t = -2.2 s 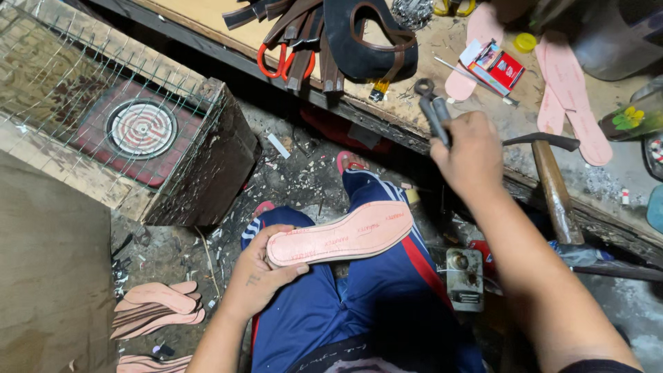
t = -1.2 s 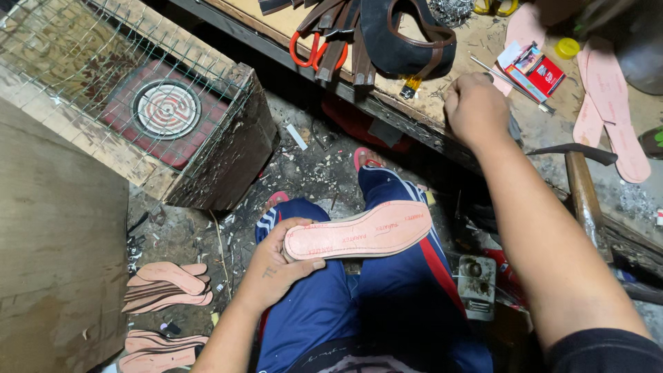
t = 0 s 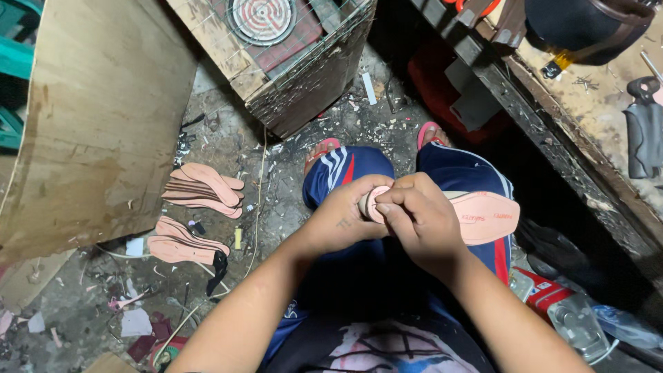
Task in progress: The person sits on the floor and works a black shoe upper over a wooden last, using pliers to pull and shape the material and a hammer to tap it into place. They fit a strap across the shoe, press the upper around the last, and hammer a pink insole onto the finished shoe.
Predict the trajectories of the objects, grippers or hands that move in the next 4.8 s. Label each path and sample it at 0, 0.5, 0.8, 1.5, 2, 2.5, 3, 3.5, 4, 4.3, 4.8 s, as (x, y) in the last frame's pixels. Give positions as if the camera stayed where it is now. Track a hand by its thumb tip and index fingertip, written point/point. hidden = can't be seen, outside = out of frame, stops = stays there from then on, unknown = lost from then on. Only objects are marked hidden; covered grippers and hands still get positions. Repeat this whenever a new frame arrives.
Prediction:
shoe last with pink insole: (445, 214) (444, 215) (444, 214) (446, 217) (444, 217) (443, 217) (443, 215) (445, 216) (444, 217) (433, 209) (423, 213)
left hand: (390, 231)/(394, 189) (388, 231)/(395, 187) (391, 232)/(398, 188) (388, 236)/(396, 202) (386, 231)/(393, 204) (392, 226)/(398, 185) (391, 232)/(396, 191) (389, 230)/(396, 188) (387, 228)/(393, 186) (378, 230)/(388, 186) (369, 227)/(378, 187)
right hand: (383, 206)/(383, 200) (382, 205)/(385, 198) (375, 214)/(378, 205) (385, 211)/(386, 204) (381, 209)/(382, 202) (369, 215)/(369, 209) (371, 212)/(374, 205) (369, 214)/(374, 206) (368, 213)/(370, 205) (408, 220)/(416, 192) (656, 260)/outside

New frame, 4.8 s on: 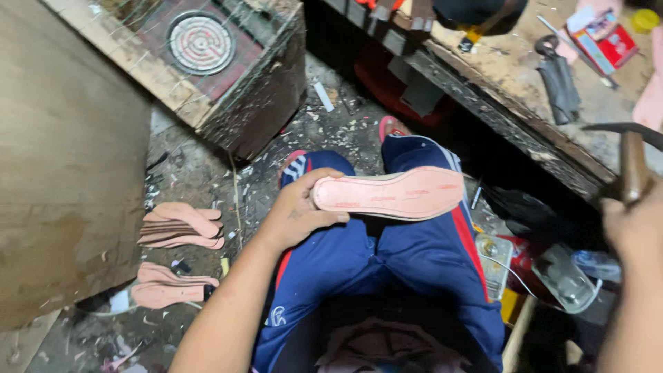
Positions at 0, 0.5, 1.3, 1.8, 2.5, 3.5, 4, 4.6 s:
shoe last with pink insole: (390, 195) (397, 187) (395, 185) (396, 185) (397, 189) (398, 192) (393, 177) (373, 142)
wooden-handled cobbler's hammer: (633, 166) (407, 205) (406, 207) (403, 209) (456, 233) (409, 180) (458, 248) (413, 192)
left hand: (343, 220)/(343, 180) (354, 213)/(353, 174) (351, 210)/(350, 170) (350, 209)/(351, 170) (356, 217)/(353, 175) (353, 225)/(351, 182) (354, 197)/(346, 162) (349, 176)/(331, 157)
right hand: (605, 191)/(649, 175) (414, 242)/(418, 213) (400, 233)/(406, 207) (417, 244)/(416, 209) (440, 268)/(464, 261) (389, 219)/(387, 211) (441, 254)/(425, 225) (404, 219)/(397, 202)

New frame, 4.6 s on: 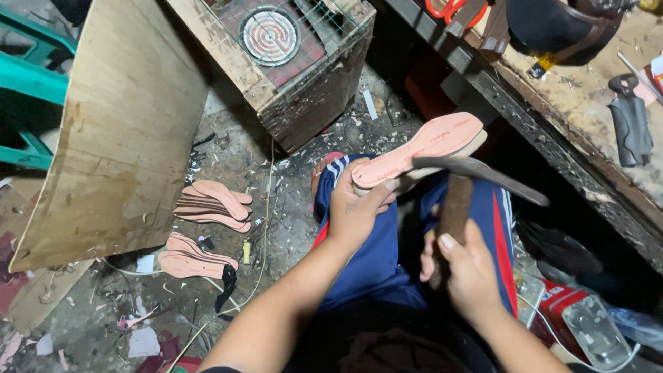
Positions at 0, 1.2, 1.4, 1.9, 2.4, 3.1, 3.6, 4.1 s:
shoe last with pink insole: (418, 155) (434, 193) (436, 198) (434, 191) (434, 191) (435, 192) (444, 192) (425, 199)
wooden-handled cobbler's hammer: (454, 210) (436, 211) (437, 191) (435, 203) (419, 213) (430, 192) (365, 176) (492, 104)
left hand: (388, 184)/(373, 163) (389, 216)/(390, 178) (388, 220)/(391, 179) (390, 207)/(390, 172) (390, 208)/(389, 173) (391, 209)/(388, 172) (382, 210)/(383, 182) (380, 217)/(381, 179)
right hand: (440, 235)/(435, 217) (445, 247)/(451, 197) (445, 221)/(440, 178) (435, 238)/(446, 190) (418, 242)/(426, 192) (428, 226)/(432, 181) (373, 191)/(377, 170) (494, 145)/(510, 114)

